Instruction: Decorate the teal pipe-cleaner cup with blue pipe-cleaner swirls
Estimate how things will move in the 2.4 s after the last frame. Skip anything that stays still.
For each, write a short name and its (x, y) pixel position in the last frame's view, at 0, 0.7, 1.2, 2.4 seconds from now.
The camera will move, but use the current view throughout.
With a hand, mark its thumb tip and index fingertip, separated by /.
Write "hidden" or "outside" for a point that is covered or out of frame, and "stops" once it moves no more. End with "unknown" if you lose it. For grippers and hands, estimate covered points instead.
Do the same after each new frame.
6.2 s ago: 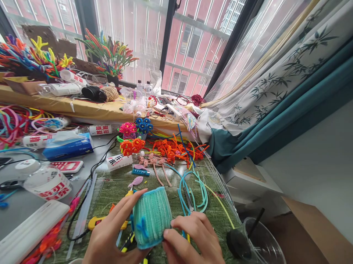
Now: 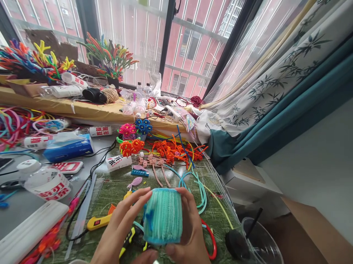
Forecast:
left hand: (151, 233)/(150, 196) (150, 229)/(154, 198) (158, 222)/(162, 196) (154, 235)/(152, 213)
right hand: (168, 259)/(175, 191) (180, 237)/(171, 196) (187, 221)/(174, 194) (181, 208)/(169, 201)

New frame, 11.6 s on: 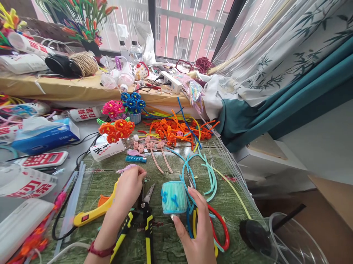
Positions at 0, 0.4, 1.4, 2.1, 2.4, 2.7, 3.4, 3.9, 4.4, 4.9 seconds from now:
tiny teal pipe-cleaner piece: hidden hidden hidden hidden (165, 216) (170, 218) (169, 226) (170, 225) (169, 223) (160, 223)
left hand: (147, 175)/(143, 176) (147, 178)/(144, 176) (151, 197)/(150, 211) (157, 209)/(153, 224) (157, 209)/(155, 222) (139, 200)/(138, 213) (158, 217)/(155, 228) (160, 229)/(162, 233) (169, 224)/(164, 236) (164, 216)/(150, 238)
right hand: (180, 213)/(189, 193) (179, 215)/(177, 202) (159, 215)/(156, 207) (160, 223)/(160, 214) (166, 218)/(163, 224) (169, 221)/(166, 227) (168, 229)/(166, 236) (169, 227)/(169, 237) (171, 226)/(170, 239) (175, 221)/(184, 180)

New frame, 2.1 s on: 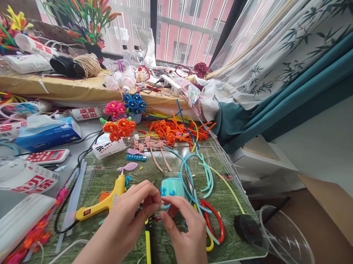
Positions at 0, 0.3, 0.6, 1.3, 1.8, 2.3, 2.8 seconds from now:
tiny teal pipe-cleaner piece: hidden (165, 207) (170, 209) (169, 216) (169, 215) (169, 213) (161, 213)
left hand: (158, 200)/(154, 213) (158, 200)/(156, 211) (141, 192)/(140, 205) (158, 208)/(156, 217) (161, 219)/(162, 222) (169, 214)/(164, 225) (164, 206)/(150, 228)
right hand: (160, 212)/(160, 205) (166, 208)/(164, 214) (169, 211)/(166, 218) (168, 218)/(166, 225) (169, 216)/(168, 227) (170, 216)/(169, 228) (173, 216)/(182, 177)

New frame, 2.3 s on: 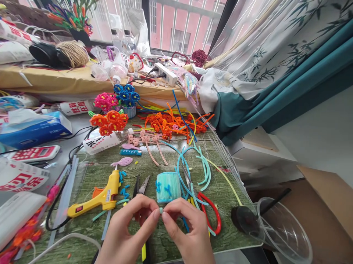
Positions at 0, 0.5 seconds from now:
tiny teal pipe-cleaner piece: (161, 210) (152, 210)
left hand: (161, 211)/(156, 222) (155, 203)/(142, 225)
right hand: (162, 213)/(162, 225) (168, 210)/(178, 172)

